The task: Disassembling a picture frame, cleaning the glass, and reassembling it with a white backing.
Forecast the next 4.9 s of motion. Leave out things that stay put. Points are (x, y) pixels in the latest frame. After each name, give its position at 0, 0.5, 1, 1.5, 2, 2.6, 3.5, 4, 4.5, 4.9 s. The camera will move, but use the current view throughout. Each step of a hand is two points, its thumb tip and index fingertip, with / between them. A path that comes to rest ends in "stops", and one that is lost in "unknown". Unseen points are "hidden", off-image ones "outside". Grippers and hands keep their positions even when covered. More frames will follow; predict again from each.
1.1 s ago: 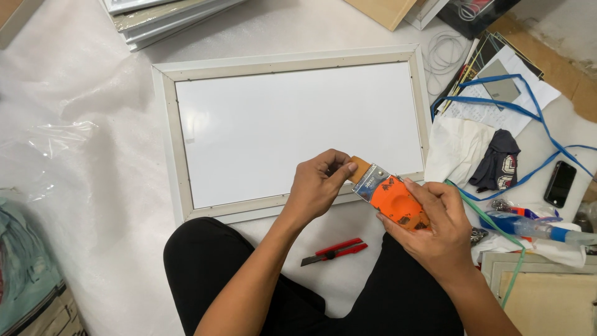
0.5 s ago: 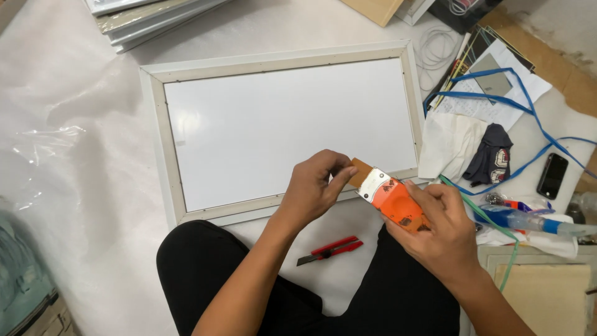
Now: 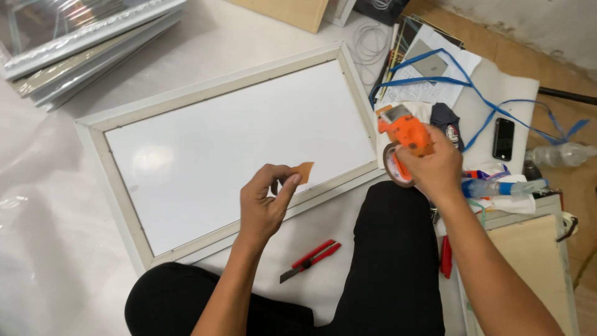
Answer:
orange tape dispenser: (405, 140) (474, 129) (455, 144) (455, 144) (455, 144) (455, 144) (455, 144) hidden hidden hidden
small piece of brown tape: (302, 173) (301, 165) (282, 165) (226, 166) (9, 218) (21, 180) (17, 188) (48, 211) (95, 205) (97, 202)
left hand: (301, 175)/(298, 173) (295, 170)/(296, 165) (279, 171)/(273, 164) (214, 168)/(216, 172) (22, 214)/(11, 224) (121, 192)/(16, 192) (114, 184)/(21, 196) (44, 211)/(47, 216) (86, 206)/(91, 210) (87, 206)/(93, 208)
right hand: (397, 152)/(417, 131) (467, 140)/(485, 126) (304, 155)/(299, 152) (234, 169)/(237, 162) (128, 219)/(123, 188) (284, 157)/(304, 132) (295, 158)/(310, 129) (215, 174)/(216, 155) (147, 205)/(114, 189) (145, 201)/(106, 195)

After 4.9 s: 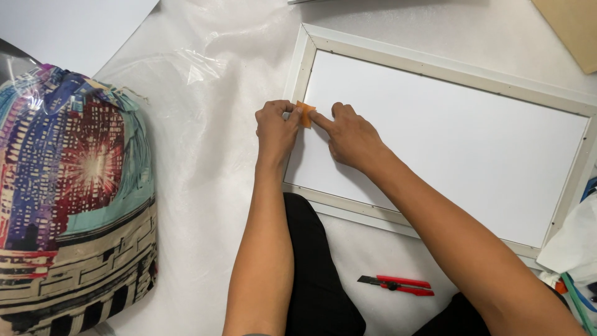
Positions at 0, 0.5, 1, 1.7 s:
right hand: (338, 138)/(316, 113) (336, 136)/(313, 113) (334, 144)/(311, 116) (335, 152)/(316, 108)

